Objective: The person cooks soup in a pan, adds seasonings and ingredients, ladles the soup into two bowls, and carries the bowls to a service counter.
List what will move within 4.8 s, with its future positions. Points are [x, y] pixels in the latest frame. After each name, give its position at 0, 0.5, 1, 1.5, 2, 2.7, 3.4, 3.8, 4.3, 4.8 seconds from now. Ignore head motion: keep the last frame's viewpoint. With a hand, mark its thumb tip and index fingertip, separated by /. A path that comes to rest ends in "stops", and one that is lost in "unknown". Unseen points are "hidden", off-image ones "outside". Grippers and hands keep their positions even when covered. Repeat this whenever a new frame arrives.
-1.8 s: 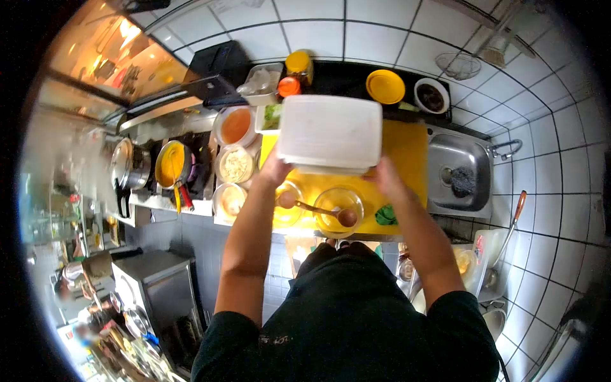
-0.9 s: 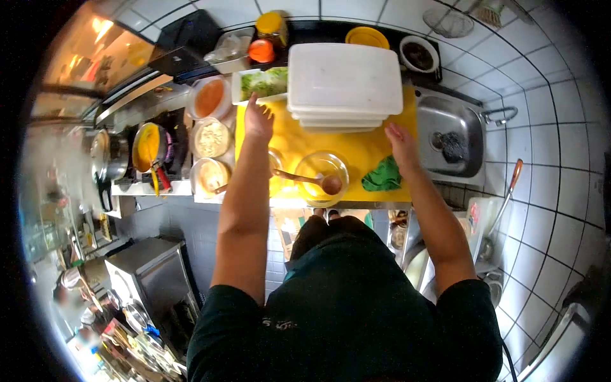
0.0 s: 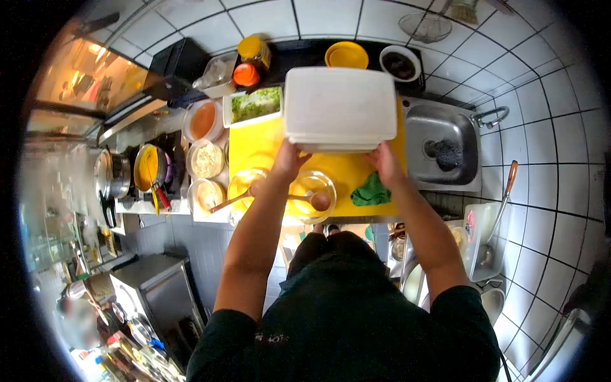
glass bowl with wooden spoon: [248, 190] [248, 190] [248, 190] [251, 196] [249, 192] [264, 184] stops
glass bowl with wooden spoon: [312, 196] [312, 196] [312, 196] [305, 199] [311, 187] [301, 182] stops
green cloth: [370, 192] [368, 192] [379, 173] stops
left hand: [293, 127]/[303, 125] [304, 193]/[294, 176] [254, 222]/[251, 210] [248, 197]/[252, 187] [255, 219]/[259, 210] [215, 249]/[209, 234] [236, 297]/[249, 299] [225, 309]/[232, 310] [210, 310]/[212, 309] [209, 306]/[210, 304]
right hand: [383, 135]/[368, 134] [375, 198]/[371, 179] [327, 207]/[322, 192] [301, 194]/[306, 182] [327, 182]/[328, 171] [248, 181]/[247, 171] [185, 254]/[181, 254] [240, 234]/[240, 231] [237, 247]/[239, 244] [237, 257]/[239, 252]

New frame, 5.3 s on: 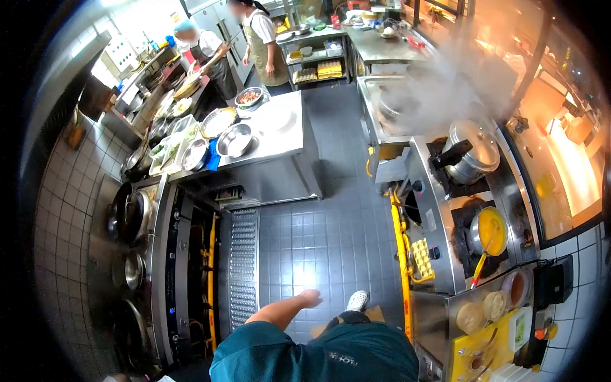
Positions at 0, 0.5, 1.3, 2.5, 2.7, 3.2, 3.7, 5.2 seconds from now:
yellow-handled metal ladle: [484, 257] [484, 257] [484, 257] [486, 231] [487, 230] [492, 244] [482, 226] [486, 235]
left hand: [322, 300]/[317, 298] [325, 295]/[320, 291] [463, 276]/[479, 265] [476, 246]/[483, 245] [480, 243]/[488, 241] [484, 253]/[492, 251] [488, 220]/[486, 222] [493, 235]/[487, 233]
right hand: [420, 348]/[422, 347] [417, 357]/[419, 357] [444, 361]/[444, 362] [485, 280]/[492, 278] [478, 277]/[484, 275] [479, 277]/[485, 273] [480, 277]/[484, 276] [478, 286]/[484, 281]

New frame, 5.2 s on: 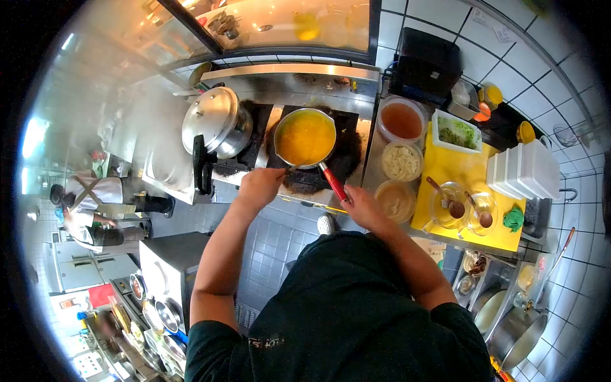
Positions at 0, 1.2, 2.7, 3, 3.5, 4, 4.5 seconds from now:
yellow-handled metal ladle: [289, 168] [276, 155] [294, 159] [286, 160] [284, 168] [291, 165] [282, 169]
left hand: [282, 176]/[279, 178] [271, 165]/[268, 167] [287, 165]/[283, 167] [279, 167]/[275, 172] [281, 202]/[281, 191] [293, 193]/[296, 188] [282, 205]/[284, 195]
right hand: [343, 203]/[347, 187] [344, 199]/[352, 183] [404, 173]/[405, 171] [402, 164]/[403, 162] [400, 158]/[399, 150] [402, 155]/[401, 151] [406, 152]/[402, 149]

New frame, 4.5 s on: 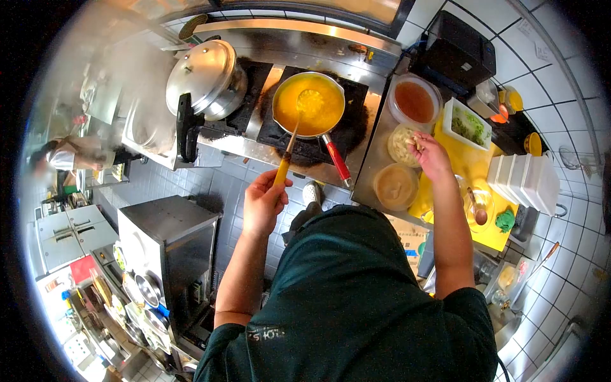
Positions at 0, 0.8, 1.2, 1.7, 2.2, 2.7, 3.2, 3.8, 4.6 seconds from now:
yellow-handled metal ladle: [291, 145] [319, 131] [322, 142] stops
small handful of pale ingredient pieces: [416, 146] [419, 147] [398, 135] [370, 127] [360, 140] [381, 149] [398, 152] [422, 156] [348, 141]
left hand: [281, 184]/[284, 172] [335, 179]/[328, 155] [400, 148]/[397, 131] [371, 132]/[369, 122] [353, 129]/[353, 130] [355, 128]/[359, 126] [570, 199]/[589, 174] [413, 174]/[422, 155] [348, 158]/[353, 153]
right hand: [419, 138]/[416, 134] [428, 139]/[423, 138] [404, 131]/[398, 127] [374, 126]/[365, 116] [364, 122]/[354, 122] [383, 132]/[378, 130] [410, 153]/[405, 151] [431, 144]/[419, 134] [355, 126]/[344, 126]

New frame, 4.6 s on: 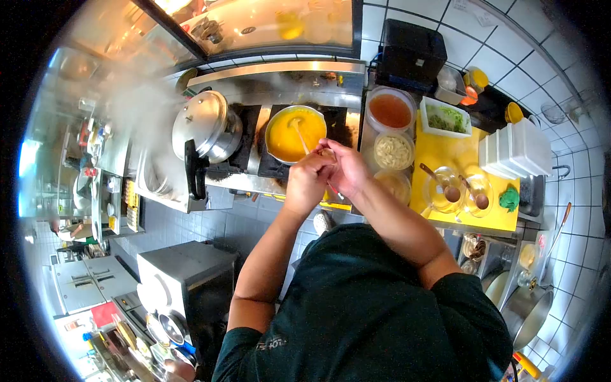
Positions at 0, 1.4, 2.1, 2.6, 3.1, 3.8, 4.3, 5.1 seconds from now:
small handful of pale ingredient pieces: [326, 154] [305, 135] [285, 134] [285, 128] [289, 130] [282, 119] hidden hidden
left hand: [328, 167]/[330, 162] [305, 151]/[304, 144] [281, 134]/[286, 133] [278, 132]/[285, 128] [281, 132]/[286, 131] [267, 115]/[268, 117] [275, 141]/[268, 124] [306, 151]/[307, 142]
right hand: [330, 141]/[321, 142] [303, 121]/[293, 127] [288, 130]/[285, 124] [293, 127]/[284, 121] [293, 122]/[284, 123] [286, 116]/[286, 115] [403, 148]/[404, 146] [395, 147]/[397, 142]

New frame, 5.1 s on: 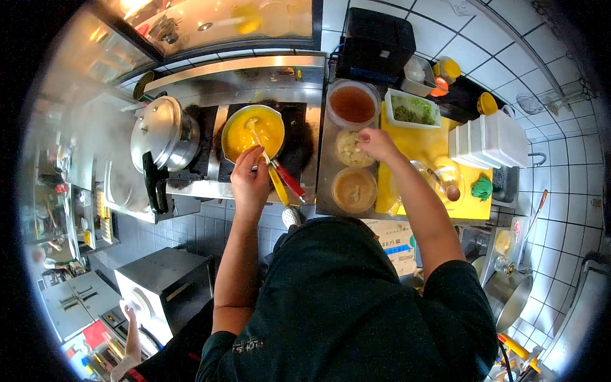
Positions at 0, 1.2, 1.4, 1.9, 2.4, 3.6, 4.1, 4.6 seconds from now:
small handful of pale ingredient pieces: hidden [368, 147] [367, 142] [315, 142] [254, 139] [237, 135] [244, 132] hidden
left hand: [260, 160]/[261, 150] [289, 163]/[291, 153] [306, 165]/[307, 154] [313, 149]/[313, 136] [255, 151]/[254, 139] [232, 139]/[231, 136] [232, 140]/[232, 140] [241, 166]/[239, 149]
right hand: [359, 144]/[360, 138] [366, 142]/[364, 142] [368, 135]/[360, 135] [317, 135]/[307, 129] [256, 134]/[250, 131] [238, 135]/[236, 132] [251, 148]/[252, 146] [342, 132]/[340, 130]

